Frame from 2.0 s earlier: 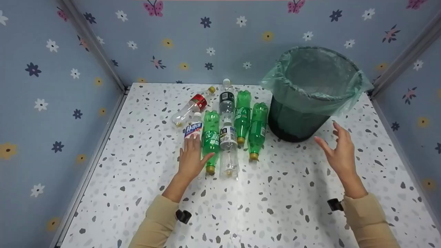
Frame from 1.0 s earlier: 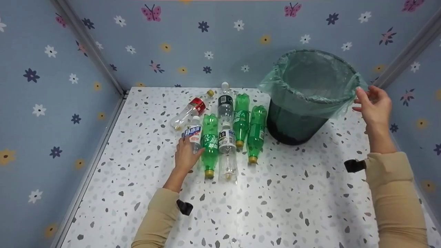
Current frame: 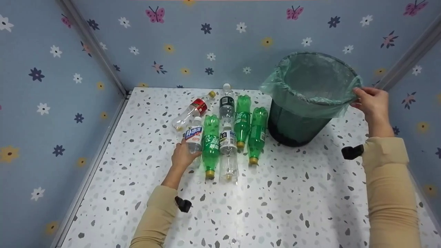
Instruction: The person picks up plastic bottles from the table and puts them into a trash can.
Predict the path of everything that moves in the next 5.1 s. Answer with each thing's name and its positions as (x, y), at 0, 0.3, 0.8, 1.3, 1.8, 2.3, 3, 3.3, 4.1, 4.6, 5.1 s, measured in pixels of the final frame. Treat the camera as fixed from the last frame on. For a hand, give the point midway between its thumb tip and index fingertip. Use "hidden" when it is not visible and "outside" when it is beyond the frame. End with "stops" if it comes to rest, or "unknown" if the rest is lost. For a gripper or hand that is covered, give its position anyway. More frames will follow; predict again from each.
clear bottle with blue and white label: (194, 136) (194, 137) (191, 135) (197, 127) (218, 112) (249, 94) (287, 74) (299, 68) (318, 73) hidden hidden
left hand: (188, 142) (187, 143) (185, 142) (189, 135) (207, 121) (235, 103) (271, 81) (284, 73) (305, 74) (312, 71) (314, 71)

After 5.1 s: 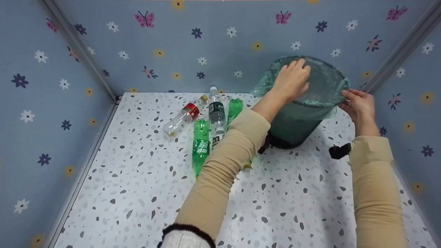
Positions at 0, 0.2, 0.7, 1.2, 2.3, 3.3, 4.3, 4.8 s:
green bottle with yellow cap: (201, 147) (201, 147) (201, 147) (201, 147) (201, 147) (198, 149) (194, 144) (197, 134)
left hand: (304, 74) (297, 74) (268, 81) (235, 100) (200, 133) (195, 143) (193, 139) (196, 131)

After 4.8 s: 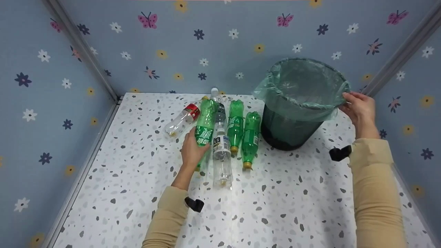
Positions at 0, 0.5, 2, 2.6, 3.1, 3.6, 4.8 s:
green bottle with yellow cap: (204, 132) (216, 121) (277, 79) (306, 78) (310, 83) (303, 92) hidden
left hand: (198, 131) (206, 122) (261, 81) (290, 79) (297, 82) (302, 90) (268, 101)

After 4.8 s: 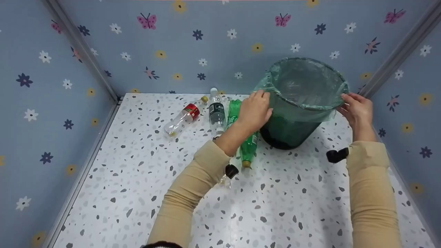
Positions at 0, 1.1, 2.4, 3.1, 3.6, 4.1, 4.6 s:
clear bottle with white and black label: (225, 180) (225, 180) (220, 157) (217, 153) (219, 145) (224, 132) (237, 117)
left hand: (265, 100) (225, 135) (216, 155) (213, 154) (213, 146) (217, 136) (227, 122)

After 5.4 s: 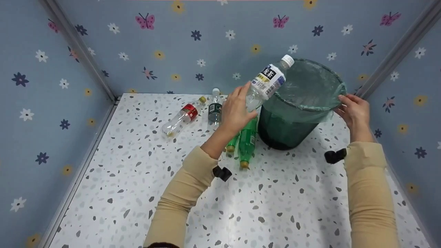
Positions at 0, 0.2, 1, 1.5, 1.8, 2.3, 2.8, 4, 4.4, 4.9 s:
clear bottle with white and black label: (263, 87) (273, 83) (292, 79) (300, 90) (297, 97) hidden hidden hidden hidden hidden
green bottle with yellow cap: (232, 144) (232, 144) (232, 144) (232, 144) (232, 144) (232, 144) (232, 144) (232, 144) (232, 144) (231, 123)
left hand: (248, 93) (255, 89) (276, 78) (286, 85) (294, 84) (286, 81) (260, 87) (228, 123) (227, 130) (227, 134)

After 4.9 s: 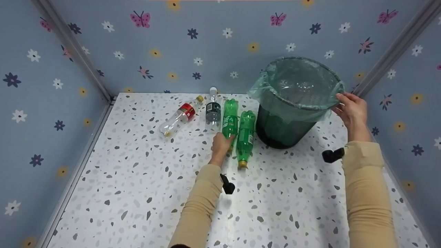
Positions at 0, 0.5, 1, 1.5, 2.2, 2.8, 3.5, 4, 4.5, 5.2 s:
green bottle with yellow cap: (229, 125) (230, 124) (232, 121) (232, 112) (238, 92) (262, 77) (288, 76) (299, 85) (311, 94) hidden
left hand: (224, 133) (225, 133) (226, 132) (225, 125) (223, 108) (235, 95) (257, 84) (272, 81) (288, 86) (301, 81)

